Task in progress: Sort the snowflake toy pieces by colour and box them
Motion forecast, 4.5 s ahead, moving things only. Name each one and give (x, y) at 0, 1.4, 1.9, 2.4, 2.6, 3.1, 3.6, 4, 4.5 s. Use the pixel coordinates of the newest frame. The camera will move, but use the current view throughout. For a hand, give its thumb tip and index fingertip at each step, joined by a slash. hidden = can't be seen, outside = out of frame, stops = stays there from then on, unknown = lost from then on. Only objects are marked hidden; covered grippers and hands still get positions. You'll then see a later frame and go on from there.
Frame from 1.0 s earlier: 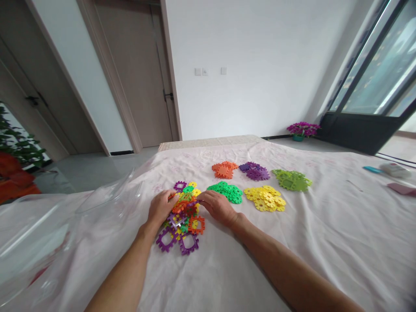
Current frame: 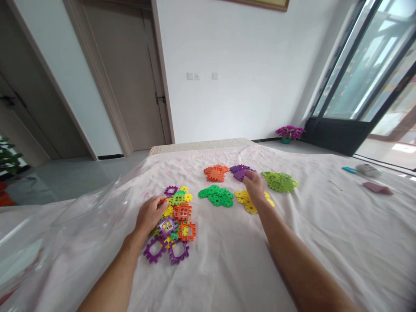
orange lattice square piece: (182, 211) (216, 187) (215, 177) hidden hidden hidden hidden hidden hidden
small orange square piece: hidden (183, 215) (183, 215) (181, 209) (194, 202) (205, 179) (195, 180) stops
orange square frame piece: (187, 231) (187, 231) (187, 231) (187, 231) (187, 231) (187, 231) (187, 231) (192, 225) (215, 179)

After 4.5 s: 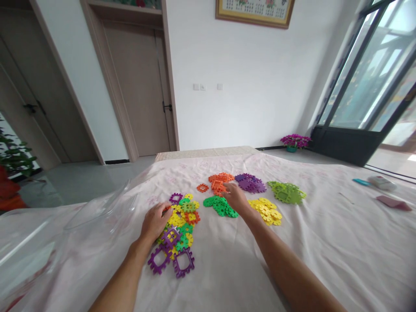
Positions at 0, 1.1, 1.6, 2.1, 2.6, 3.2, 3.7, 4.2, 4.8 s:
orange square frame piece: (192, 218) (192, 218) (192, 218) (192, 218) (192, 218) (192, 218) (200, 202) (208, 191) (208, 191)
lime lattice square piece: (188, 207) (186, 208) (206, 193) (274, 189) (279, 188) hidden hidden hidden hidden
right hand: (222, 192)/(219, 186) (190, 215)/(187, 207) (213, 194)/(209, 194) (276, 191)/(274, 187) (279, 192)/(276, 188) (196, 224)/(191, 214) (203, 207)/(202, 197) (199, 216)/(193, 213) (193, 229)/(192, 226)

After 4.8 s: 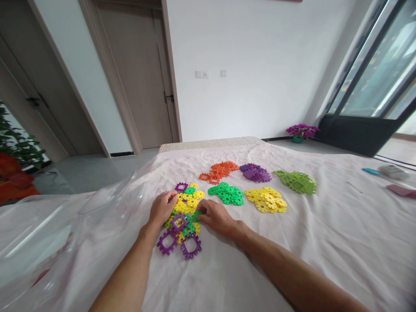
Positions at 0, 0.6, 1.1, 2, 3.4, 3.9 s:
green snowflake disc: (196, 215) (226, 188) hidden hidden hidden hidden
purple square frame piece: (191, 246) (191, 246) (191, 246) (252, 174) (247, 177) hidden
right hand: (200, 216)/(198, 212) (225, 189)/(222, 187) (193, 253)/(191, 230) (252, 177)/(251, 169) (183, 234)/(176, 223) (194, 218)/(188, 213)

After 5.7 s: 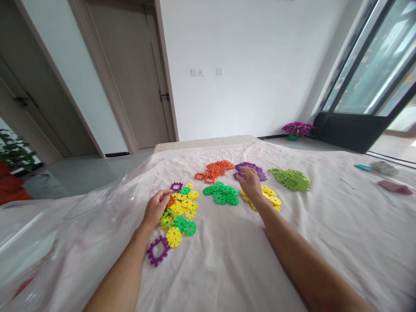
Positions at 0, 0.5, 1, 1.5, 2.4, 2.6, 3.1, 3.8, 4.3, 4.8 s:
orange square frame piece: (170, 201) (166, 201) (179, 195) (200, 200) hidden hidden hidden hidden hidden hidden
green snowflake disc: (190, 228) (190, 228) (190, 228) (190, 228) (187, 228) (191, 226) (210, 194) hidden hidden hidden
left hand: (169, 196)/(171, 193) (172, 206)/(174, 194) (177, 190)/(181, 186) (186, 192)/(187, 189) (169, 199)/(172, 197) (168, 199)/(171, 197) (168, 199)/(171, 196) (168, 199)/(171, 196) (167, 197)/(170, 194) (177, 210)/(173, 198)
right hand: (241, 177)/(241, 167) (222, 188)/(215, 185) (201, 197)/(199, 188) (204, 196)/(205, 202) (191, 239)/(188, 222) (194, 235)/(192, 221) (212, 195)/(208, 194) (189, 234)/(178, 226) (188, 229)/(185, 225) (195, 220)/(195, 218)

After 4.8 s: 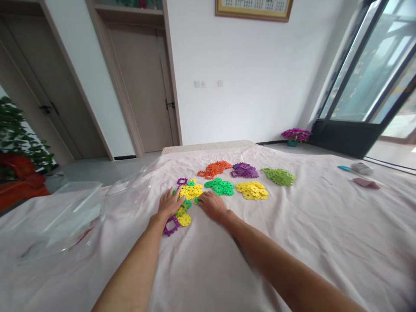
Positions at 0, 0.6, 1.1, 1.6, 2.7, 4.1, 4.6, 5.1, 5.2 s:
purple square frame piece: (171, 225) (184, 238) (180, 238) stops
pile of lime pieces: (279, 177) (279, 177) (279, 177) (279, 177) (279, 177) (277, 167) stops
pile of green discs: (220, 186) (220, 186) (220, 186) (220, 186) (220, 186) (220, 186) (220, 186) (227, 180) (232, 179)
left hand: (184, 197)/(181, 189) (204, 204)/(197, 194) (203, 194)/(202, 188) (185, 194)/(185, 187) stops
right hand: (198, 203)/(199, 202) (210, 197)/(209, 201) (213, 198)/(208, 195) (224, 191)/(217, 184) (232, 174)/(239, 165) (269, 170)/(271, 164) (229, 180)/(226, 171) (220, 182)/(217, 181) (224, 180)/(221, 179)

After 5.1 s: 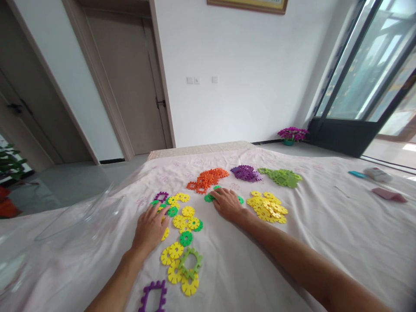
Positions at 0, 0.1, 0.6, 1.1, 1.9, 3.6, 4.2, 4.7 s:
purple square frame piece: (153, 298) (153, 298) (149, 302) (170, 271) (194, 237) stops
lime square frame piece: (190, 262) (190, 262) (193, 258) (214, 223) (215, 222) (306, 190) stops
small purple square piece: (161, 198) (161, 198) (162, 197) (168, 200) (177, 204) stops
pile of green discs: (222, 197) (229, 195) (232, 197) stops
left hand: (165, 216)/(169, 207) (165, 216)/(169, 208) (158, 202)/(159, 196) (170, 207)/(171, 200) (158, 215)/(162, 209) (151, 209)/(155, 202) (156, 213)/(162, 208) (157, 215)/(164, 210)
right hand: (213, 200)/(210, 197) (218, 196)/(215, 193) outside/(131, 304) (184, 257)/(174, 251) (213, 228)/(213, 216) unknown

